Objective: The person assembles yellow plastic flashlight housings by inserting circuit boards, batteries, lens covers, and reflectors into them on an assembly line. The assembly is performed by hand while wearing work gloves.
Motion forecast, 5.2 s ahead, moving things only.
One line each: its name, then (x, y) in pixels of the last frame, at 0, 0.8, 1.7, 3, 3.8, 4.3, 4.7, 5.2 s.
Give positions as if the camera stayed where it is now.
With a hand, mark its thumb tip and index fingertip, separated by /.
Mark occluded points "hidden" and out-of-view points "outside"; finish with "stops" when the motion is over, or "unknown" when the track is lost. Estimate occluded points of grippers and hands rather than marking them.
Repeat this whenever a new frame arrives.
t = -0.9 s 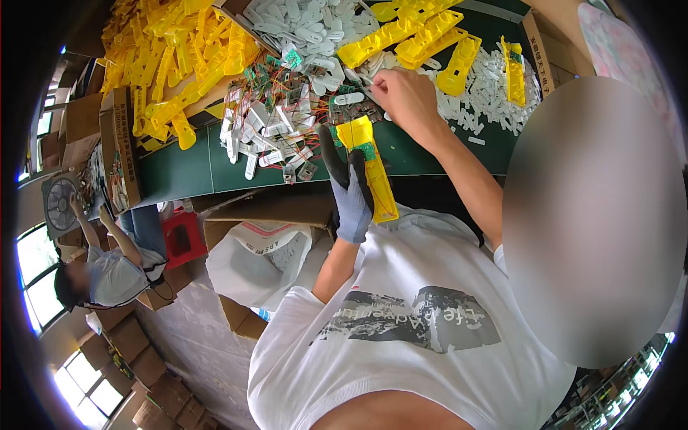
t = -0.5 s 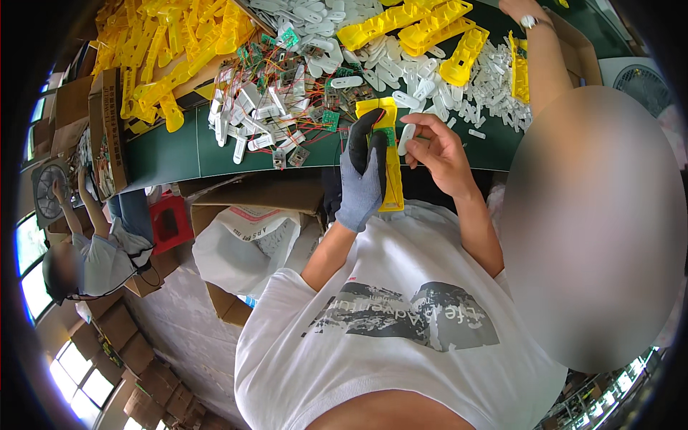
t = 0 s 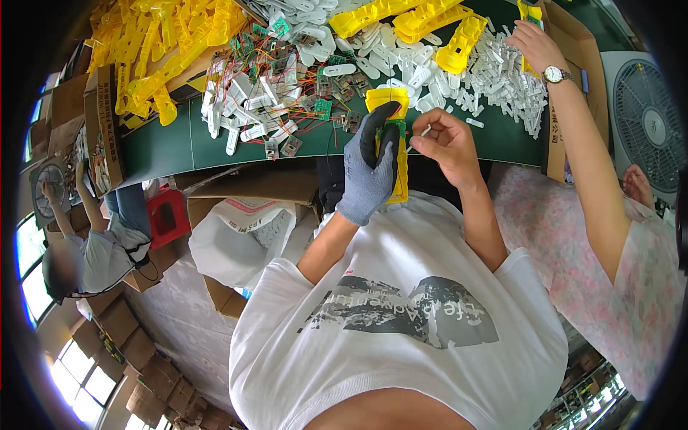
yellow flashlight housing with green circuit board: (392, 145) (397, 139) (489, 98) (522, 48) (483, 92) (485, 87) (440, 136) (417, 196)
empty yellow flashlight housing: (461, 43) (461, 43) (461, 43) (426, 52) (438, 50) stops
small white oval plastic piece: (418, 139) (412, 130) hidden hidden hidden (487, 94) (448, 129) (427, 186)
left hand: (392, 133)/(392, 108) (401, 140)/(397, 119) (482, 124)/(465, 74) (402, 91)/(404, 74) (468, 86)/(466, 67) (472, 89)/(470, 71) (432, 123)/(432, 102) (413, 189)/(414, 172)
right hand: (413, 142)/(413, 127) (414, 145)/(413, 115) (472, 122)/(494, 89) (516, 62)/(533, 55) (464, 117)/(497, 89) (458, 119)/(493, 85) (442, 172)/(454, 123) (426, 202)/(431, 172)

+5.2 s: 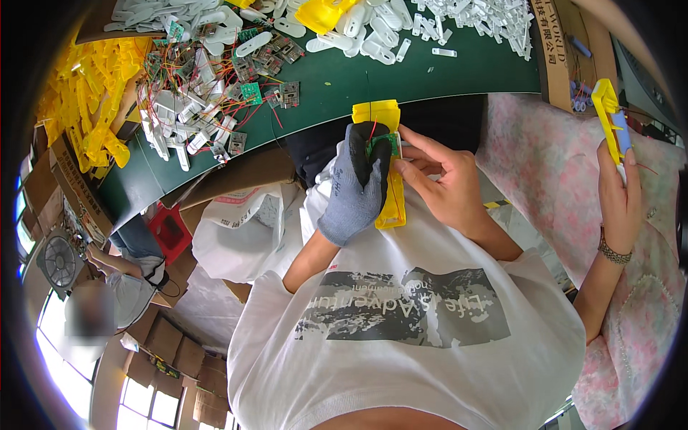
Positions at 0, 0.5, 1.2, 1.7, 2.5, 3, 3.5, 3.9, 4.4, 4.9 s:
yellow flashlight housing with green circuit board: (385, 163) (389, 169) (389, 143) (402, 68) outside outside outside stops
empty yellow flashlight housing: (327, 9) (327, 9) (327, 9) (327, 9) (327, 9) (327, 9) (274, 120) (276, 162) (281, 155) (291, 91)
small white oval plastic piece: (399, 145) (402, 155) (405, 137) (410, 45) hidden hidden hidden hidden hidden hidden
small circuit board with wires: hidden hidden hidden hidden hidden hidden hidden (261, 52) (246, 64) (360, 26)
left hand: (383, 152)/(381, 130) (389, 170)/(390, 147) (393, 143)/(387, 119) (385, 55)/(316, 18) (375, 63)/(323, 7) (334, 28)/(319, 9) (302, 146)/(258, 115) (267, 170)/(284, 145) (291, 156)/(299, 137) (277, 105)/(320, 48)
right hand: (401, 165)/(400, 126) (406, 178)/(402, 146) (412, 155)/(405, 118) (412, 126)/(438, 39) (474, 37)/(491, 8) outside (322, 131)/(310, 100) (271, 66)/(260, 49) (250, 71)/(235, 52) (370, 42)/(341, 2)

